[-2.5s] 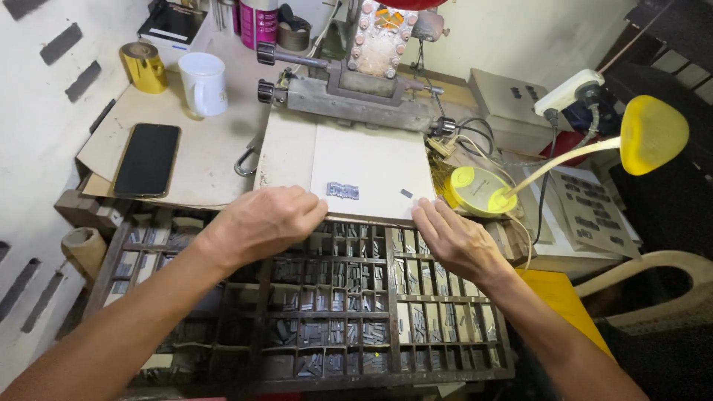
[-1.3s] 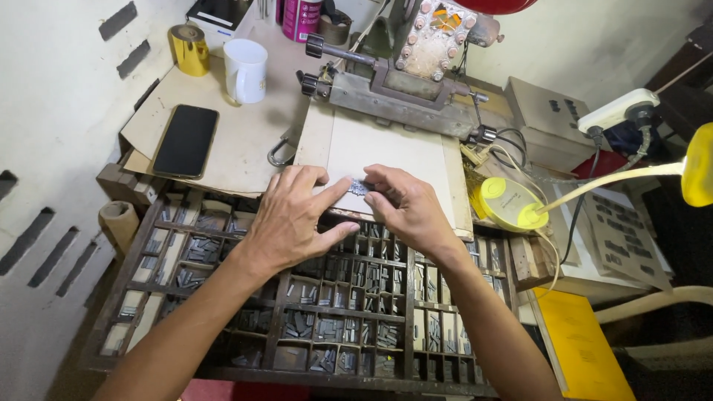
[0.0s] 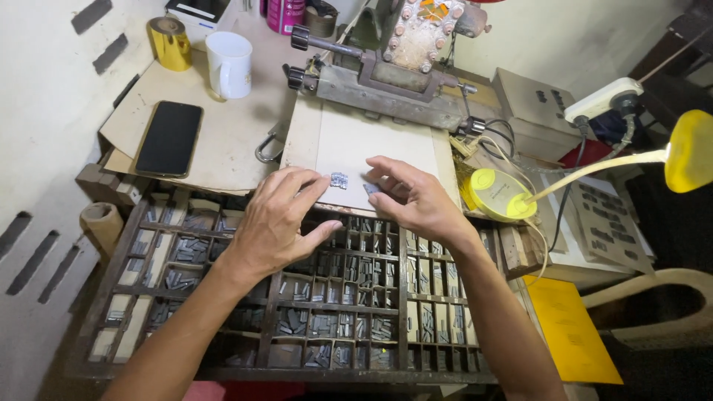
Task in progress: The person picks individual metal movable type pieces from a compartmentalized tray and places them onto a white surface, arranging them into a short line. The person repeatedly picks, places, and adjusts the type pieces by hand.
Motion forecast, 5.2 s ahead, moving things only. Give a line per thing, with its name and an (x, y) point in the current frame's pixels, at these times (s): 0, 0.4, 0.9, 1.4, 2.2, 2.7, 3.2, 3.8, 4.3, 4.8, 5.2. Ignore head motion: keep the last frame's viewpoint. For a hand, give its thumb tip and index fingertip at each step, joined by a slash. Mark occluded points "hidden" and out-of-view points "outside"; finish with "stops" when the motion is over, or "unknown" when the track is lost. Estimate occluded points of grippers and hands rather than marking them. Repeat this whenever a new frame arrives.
small row of metal type pieces: (371, 189) (372, 188) (361, 232) (349, 277) (340, 292) (263, 368) (249, 356) (273, 337) (325, 318) (334, 314) (333, 318)
left hand: (335, 224)/(330, 182) (350, 234)/(344, 183) (337, 269)/(349, 254) (351, 278)/(360, 267) (342, 290)/(350, 276) (270, 373)/(277, 364) (253, 359)/(265, 345) (279, 339)/(286, 326) (324, 318)/(336, 307) (331, 316)/(344, 301) (330, 319)/(344, 303)
right hand: (373, 198)/(365, 167) (368, 195)/(374, 174) (354, 279)/(356, 253) (349, 285)/(350, 268) (350, 288)/(348, 280) (175, 317)/(173, 312) (213, 304)/(209, 284) (319, 331)/(318, 321) (360, 293)/(360, 283) (334, 318)/(334, 307) (334, 319)/(335, 313)

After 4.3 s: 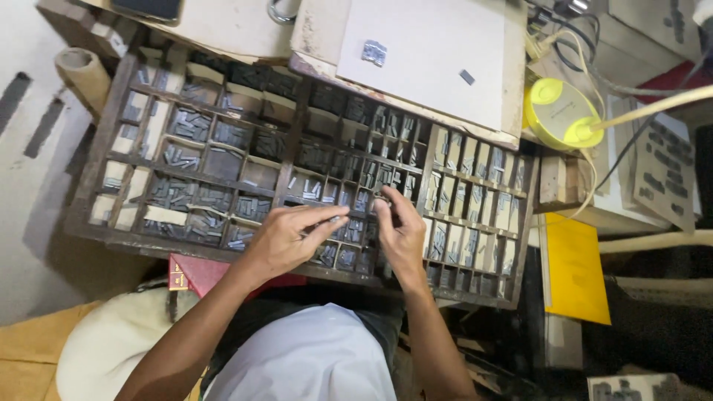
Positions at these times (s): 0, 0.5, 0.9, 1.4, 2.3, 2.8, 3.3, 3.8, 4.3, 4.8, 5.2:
small row of metal type pieces: (335, 219) (346, 217) (344, 221) (289, 252) (283, 230) (313, 224) (330, 217) (328, 210) hidden hidden hidden
left hand: (335, 220)/(350, 210) (342, 219)/(360, 205) (341, 222)/(359, 207) (295, 258)/(305, 243) (291, 236)/(302, 223) (313, 225)/(329, 212) (326, 219)/(348, 203) (326, 210)/(347, 195) (292, 206)/(293, 172) (283, 207)/(287, 188) (266, 209)/(272, 201)
right hand: (377, 200)/(379, 190) (346, 221)/(348, 209) (346, 222)/(348, 216) (274, 191)/(273, 183) (312, 221)/(312, 212) (349, 205)/(350, 192) (328, 220)/(330, 208) (325, 212)/(327, 201) (297, 160)/(295, 154) (306, 167)/(316, 138) (321, 182)/(321, 174)

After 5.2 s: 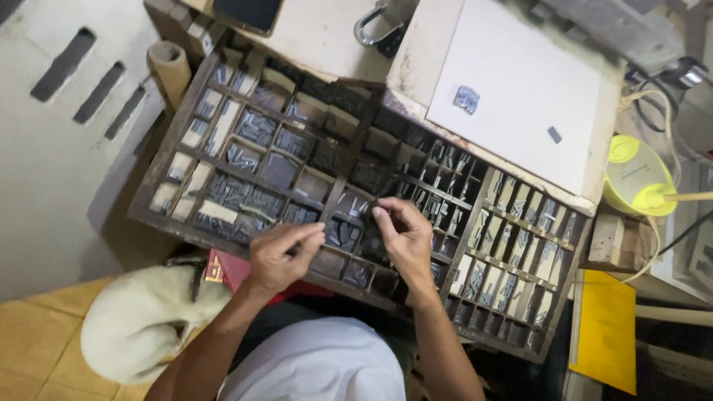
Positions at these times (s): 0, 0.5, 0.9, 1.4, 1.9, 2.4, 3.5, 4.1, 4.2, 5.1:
small row of metal type pieces: (467, 99) (467, 99) (467, 99) (466, 101) (463, 189) (447, 198) (356, 239) (341, 241) (342, 241) (332, 237)
left hand: (319, 231)/(325, 224) (250, 216)/(288, 215) (401, 123)/(424, 111) (454, 112)/(478, 91) (458, 194)/(482, 181) (455, 205)/(475, 193) (363, 249)/(370, 240) (348, 251)/(355, 239) (350, 249)/(357, 240) (341, 243)/(348, 234)
right hand: (374, 211)/(376, 203) (352, 255)/(350, 235) (479, 136)/(481, 133) (471, 110)/(480, 120) (469, 208)/(480, 182) (449, 211)/(457, 197) (472, 217)/(477, 212) (474, 200)/(476, 193) (472, 194)/(479, 188) (452, 203)/(462, 195)

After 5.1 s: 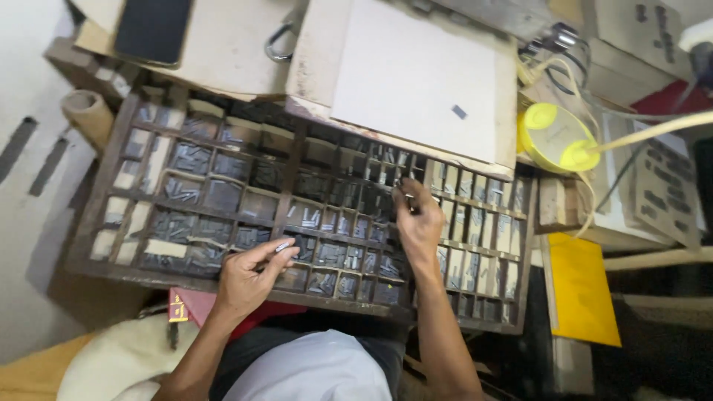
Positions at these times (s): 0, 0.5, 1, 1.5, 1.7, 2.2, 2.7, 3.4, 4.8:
small row of metal type pieces: (283, 247) (277, 254) (278, 246) (298, 249) (285, 247) (236, 226) (334, 237) (336, 246) (314, 246)
left hand: (290, 251)/(295, 240) (282, 254)/(287, 241) (278, 246)/(288, 232) (293, 249)/(306, 233) (283, 249)/(292, 233) (249, 233)/(254, 216) (334, 239)/(346, 228) (329, 254)/(341, 240) (307, 252)/(315, 238)
right hand: (395, 193)/(401, 183) (291, 220)/(293, 212) (303, 241)/(297, 233) (297, 251)/(296, 242) (314, 243)/(313, 238) (275, 271)/(272, 259) (369, 238)/(371, 227) (349, 240)/(346, 235) (317, 238)/(319, 222)

